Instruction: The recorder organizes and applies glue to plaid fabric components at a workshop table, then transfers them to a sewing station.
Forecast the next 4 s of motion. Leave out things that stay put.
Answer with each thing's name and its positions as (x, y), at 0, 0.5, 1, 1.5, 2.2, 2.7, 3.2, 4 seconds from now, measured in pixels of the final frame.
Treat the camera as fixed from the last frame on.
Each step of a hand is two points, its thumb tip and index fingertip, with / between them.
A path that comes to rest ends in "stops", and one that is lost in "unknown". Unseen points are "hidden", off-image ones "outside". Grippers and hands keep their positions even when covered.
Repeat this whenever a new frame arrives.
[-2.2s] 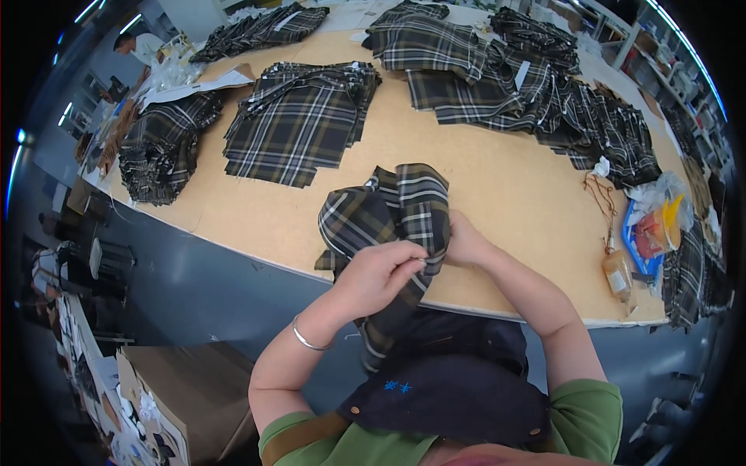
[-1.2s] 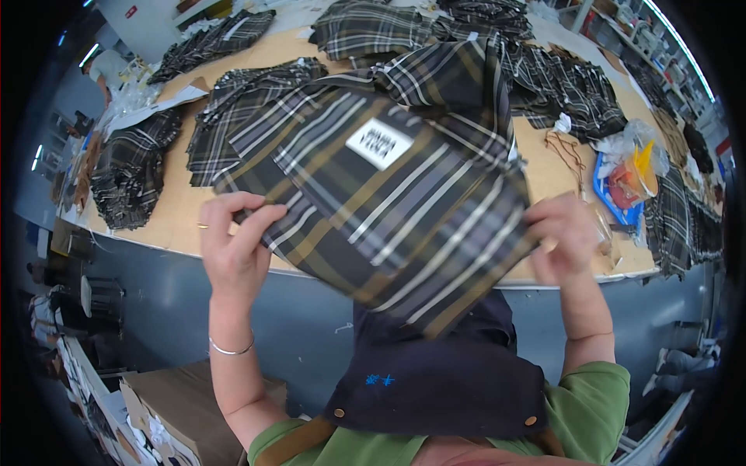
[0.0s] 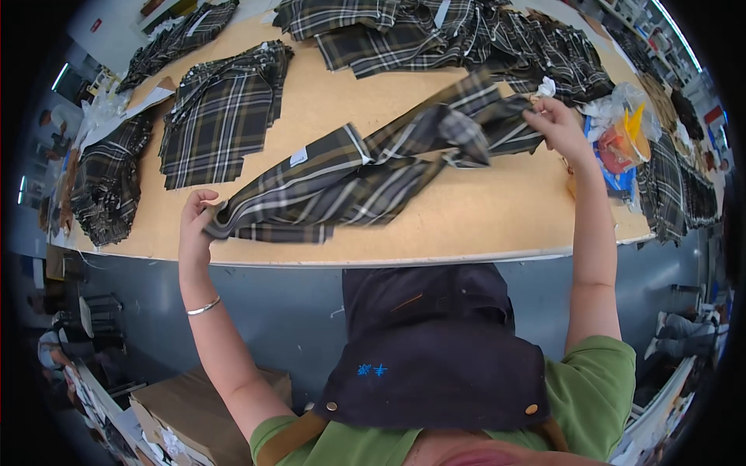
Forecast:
plaid fabric bag lining with zipper and white label: (373, 169) (353, 173) (357, 201) (403, 191) (424, 76) (393, 165) (393, 178) (400, 177)
left hand: (216, 208)/(213, 192) (380, 199)/(374, 176) (387, 168)/(389, 162) (359, 225)/(348, 190) (223, 122)/(212, 121) (294, 237)/(297, 219) (369, 224)/(372, 219) (359, 188)/(357, 184)
right hand: (525, 115)/(528, 117) (436, 186)/(431, 164) (418, 169)/(420, 161) (530, 79)/(537, 83) (608, 82)/(626, 75) (510, 230)/(504, 204) (448, 205)/(445, 205) (478, 125)/(465, 113)

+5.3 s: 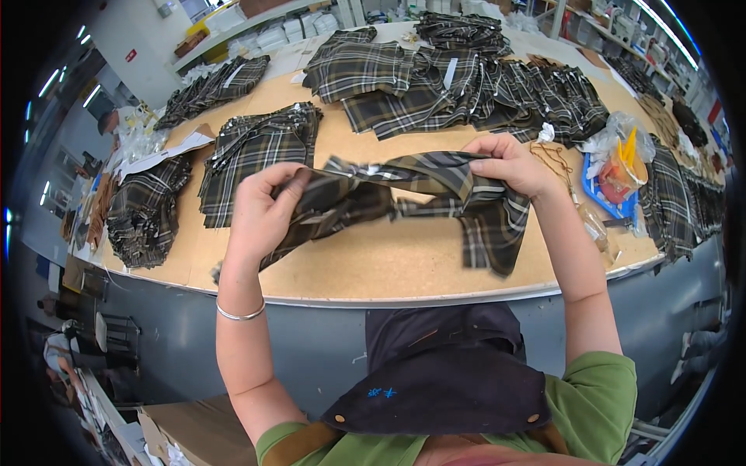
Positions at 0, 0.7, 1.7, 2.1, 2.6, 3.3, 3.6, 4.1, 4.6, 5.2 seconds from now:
plaid fabric bag lining with zipper and white label: (390, 196) (381, 198) (394, 270) (393, 265) (407, 185) (387, 187) (395, 199) (408, 224) (410, 228) (407, 231)
left hand: (303, 178)/(306, 174) (333, 189)/(344, 189) (296, 236)/(361, 241) (299, 226)/(360, 242) (248, 227)/(244, 210) (292, 225)/(307, 205) (350, 292)/(363, 269) (395, 290)/(395, 263) (415, 307)/(421, 284) (420, 281)/(419, 273)
right hand: (465, 166)/(451, 161) (407, 222)/(410, 156) (427, 195)/(426, 179) (457, 227)/(442, 199) (591, 148)/(591, 147) (508, 147)/(503, 136) (548, 193)/(540, 178) (461, 266)/(452, 237) (446, 286)/(436, 259) (439, 294)/(441, 285)

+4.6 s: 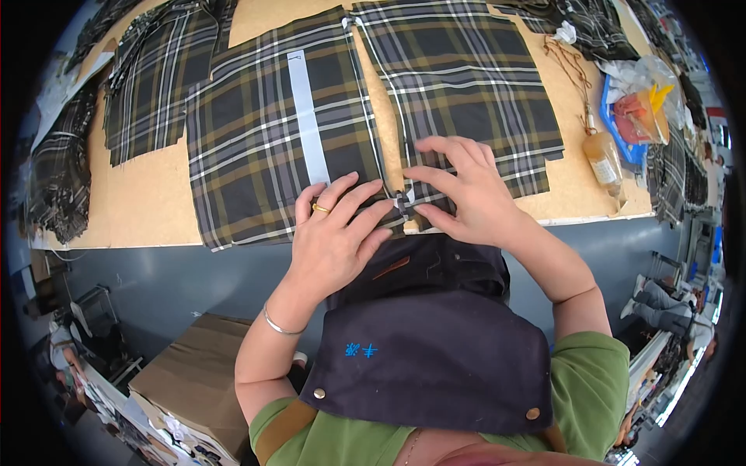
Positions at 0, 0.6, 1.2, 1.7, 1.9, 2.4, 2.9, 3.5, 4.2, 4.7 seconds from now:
left hand: (381, 235)/(390, 205) (387, 198)/(386, 187) (393, 223)/(392, 197) (387, 237)/(403, 223) (392, 229)/(402, 212) (402, 209)/(401, 203) (386, 227)/(393, 217) (381, 228)/(397, 214) (397, 212)/(398, 198) (398, 216)/(399, 211)
right hand: (425, 208)/(412, 170) (414, 217)/(418, 207) (416, 205)/(418, 196) (418, 201)/(418, 194) (421, 206)/(420, 199) (426, 210)/(421, 193) (429, 218)/(419, 208) (432, 218)/(417, 205) (429, 212)/(421, 194) (426, 212)/(425, 202)

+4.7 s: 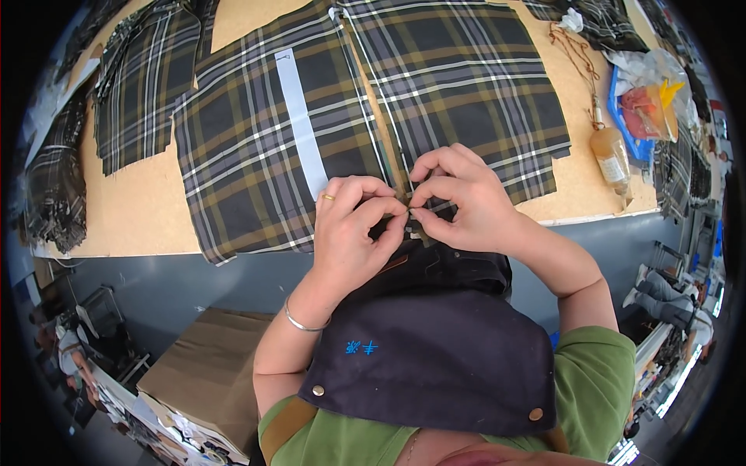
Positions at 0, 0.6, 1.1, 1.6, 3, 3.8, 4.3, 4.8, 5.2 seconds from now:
plaid fabric bag lining with zipper and white label: (371, 122) (370, 121) (369, 121) (368, 119) (368, 133) (371, 113) (396, 95) (392, 99) (376, 107)
left hand: (396, 218)/(396, 214) (385, 217)/(387, 214) (378, 220)/(374, 179) (396, 214)/(393, 200) (389, 237)/(396, 227) (393, 223)/(392, 219) (368, 221)/(371, 190) (327, 62)/(321, 28) (298, 36)/(280, 18)
right hand: (424, 213)/(424, 205) (422, 208)/(422, 201) (435, 204)/(430, 152) (423, 211)/(420, 195) (437, 225)/(423, 223) (424, 216)/(425, 211) (502, 181)/(515, 173) (517, 181)/(525, 179) (515, 188)/(523, 175)

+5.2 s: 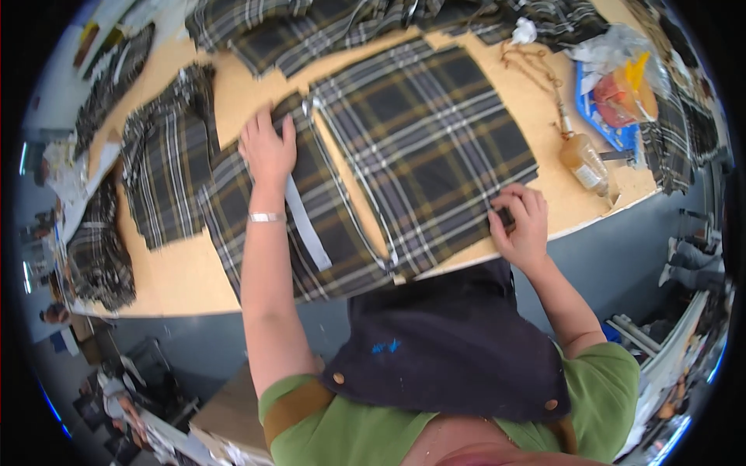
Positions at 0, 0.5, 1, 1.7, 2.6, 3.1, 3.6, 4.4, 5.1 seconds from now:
plaid fabric bag lining with zipper and white label: (361, 175) (358, 180) (678, 229) (690, 256) (706, 272) (713, 291) (721, 239) hidden hidden
left hand: (288, 120)/(270, 105) (277, 132)/(264, 123) unknown
right hand: (495, 215)/(499, 203) (472, 207)/(467, 194) (698, 256)/(703, 256) (671, 322)/(667, 303) (696, 309)/(695, 306) (715, 289)/(715, 288) (719, 265)/(718, 265) unknown

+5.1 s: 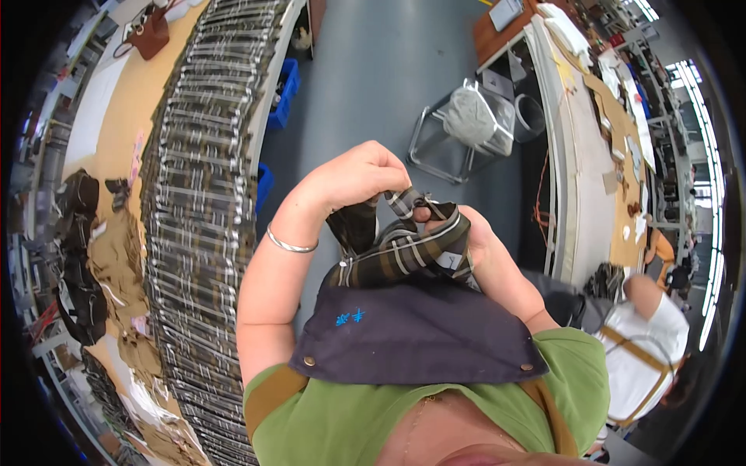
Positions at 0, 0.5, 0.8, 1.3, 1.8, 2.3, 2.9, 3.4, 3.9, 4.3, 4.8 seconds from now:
plaid fabric bag lining with zipper and white label: (399, 239) (400, 52) (420, 3) outside outside outside outside outside outside outside outside
left hand: (404, 183)/(399, 200) (404, 22)/(402, 34) outside outside outside outside outside outside outside outside outside
right hand: (433, 209)/(427, 211) (427, 43)/(417, 36) (444, 8)/(433, 4) outside outside outside outside outside outside unknown

